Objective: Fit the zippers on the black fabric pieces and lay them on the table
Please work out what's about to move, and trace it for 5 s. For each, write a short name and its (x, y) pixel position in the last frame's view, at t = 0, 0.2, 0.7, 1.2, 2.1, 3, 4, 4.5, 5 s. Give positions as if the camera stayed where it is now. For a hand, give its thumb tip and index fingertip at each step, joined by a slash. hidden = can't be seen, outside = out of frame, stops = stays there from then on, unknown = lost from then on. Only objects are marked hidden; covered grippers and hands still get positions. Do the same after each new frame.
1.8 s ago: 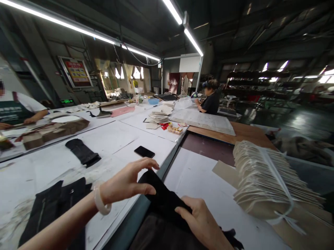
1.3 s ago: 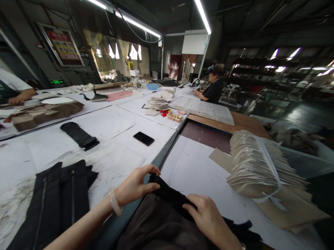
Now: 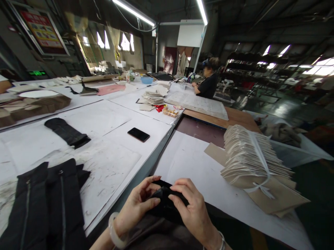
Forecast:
black zippered fabric piece: (167, 201) (163, 201) (163, 200) (163, 202) (162, 203) (167, 210) (156, 208) (146, 204) (168, 219)
left hand: (161, 200)/(161, 179) (162, 201)/(161, 180) (162, 194)/(160, 180) (162, 195)/(160, 181) (160, 197)/(161, 182) (162, 203)/(159, 205) (157, 193)/(152, 200) unknown
right hand: (175, 193)/(171, 191) (170, 192)/(167, 194) (172, 199)/(164, 198) (171, 192)/(165, 185) (171, 192)/(166, 197) (167, 199)/(165, 201) (157, 192)/(155, 198) (177, 210)/(182, 211) (173, 209)/(175, 214)

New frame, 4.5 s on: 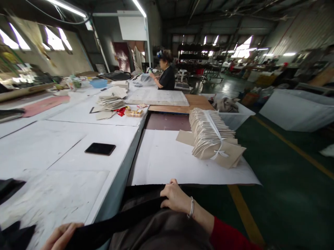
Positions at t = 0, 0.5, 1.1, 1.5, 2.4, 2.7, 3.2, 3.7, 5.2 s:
black zippered fabric piece: (123, 221) (147, 223) (149, 215) (143, 221) (139, 205) (139, 203) (142, 198) (145, 199) (120, 205)
right hand: (158, 207)/(163, 205) (152, 209)/(155, 213) (154, 190)/(154, 188) (146, 188)/(149, 192) (146, 178)/(139, 181) (147, 176)/(138, 184) (143, 175)/(142, 179) (140, 178)/(141, 181) (130, 183)/(137, 186)

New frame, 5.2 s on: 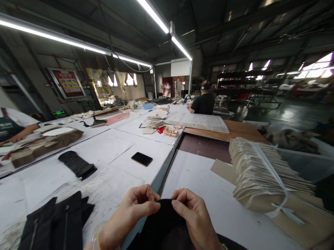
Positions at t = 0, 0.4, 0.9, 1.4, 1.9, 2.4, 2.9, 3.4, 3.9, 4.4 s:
black zippered fabric piece: (164, 219) (162, 222) (151, 214) (157, 204) (165, 229) (168, 235) (164, 245) (160, 240) (157, 244) outside
left hand: (161, 205)/(150, 207) (161, 202)/(163, 191) (155, 190)/(158, 192) (139, 188)/(141, 165) (151, 205)/(151, 207) (154, 211)/(155, 214) (158, 217)/(163, 217) (155, 220)/(159, 202) (158, 217)/(155, 222) (162, 225)/(159, 222)
right hand: (172, 201)/(177, 207) (169, 198)/(176, 204) (170, 205)/(168, 182) (164, 209)/(170, 217) (172, 230)/(176, 241) (178, 237)/(179, 246) (166, 226)/(168, 245) (165, 219)/(173, 239) (169, 223)/(156, 219) (170, 220)/(162, 221)

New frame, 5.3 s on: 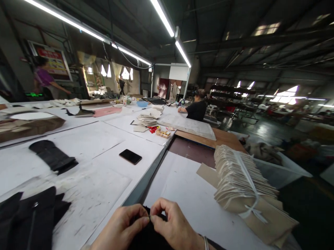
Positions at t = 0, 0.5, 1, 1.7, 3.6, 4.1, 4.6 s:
black zippered fabric piece: (150, 235) (150, 231) (144, 224) (100, 215) (61, 218) stops
black zippered fabric piece: hidden hidden hidden hidden outside outside (156, 199)
left hand: (150, 217)/(147, 229) (152, 216)/(143, 227) (137, 203)/(126, 218) (62, 149)/(55, 136) unknown
right hand: (152, 218)/(152, 218) (145, 217)/(150, 223) (151, 232)/(146, 228) (117, 227)/(118, 224) (100, 210)/(104, 211) (91, 208)/(97, 209) (159, 188)/(154, 184)

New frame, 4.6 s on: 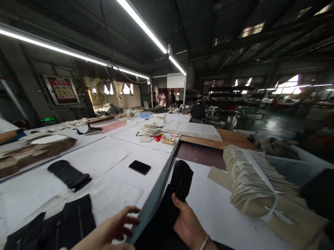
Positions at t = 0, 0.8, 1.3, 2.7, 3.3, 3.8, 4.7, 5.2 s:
black zippered fabric piece: (170, 205) (187, 234) (194, 242) (200, 236) (195, 238) (197, 237) (209, 230) (197, 226)
right hand: (171, 194)/(166, 190) (210, 204)/(198, 198) (200, 214)/(202, 217) (200, 210)/(202, 213) (200, 208)/(206, 215) (197, 206)/(198, 210) (200, 210)/(201, 210) (195, 208)/(196, 206)

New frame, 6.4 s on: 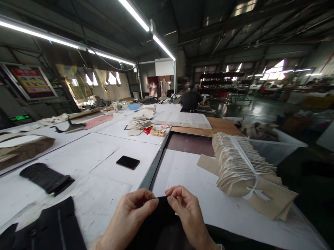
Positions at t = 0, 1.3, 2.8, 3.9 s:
black zippered fabric piece: (161, 221) (148, 197) (160, 248) (154, 235)
left hand: (160, 197)/(154, 209) (140, 173)/(141, 167) (149, 228)/(144, 226) (152, 225)/(148, 225)
right hand: (168, 195)/(171, 202) (150, 198)/(149, 205) outside (162, 222)/(156, 227)

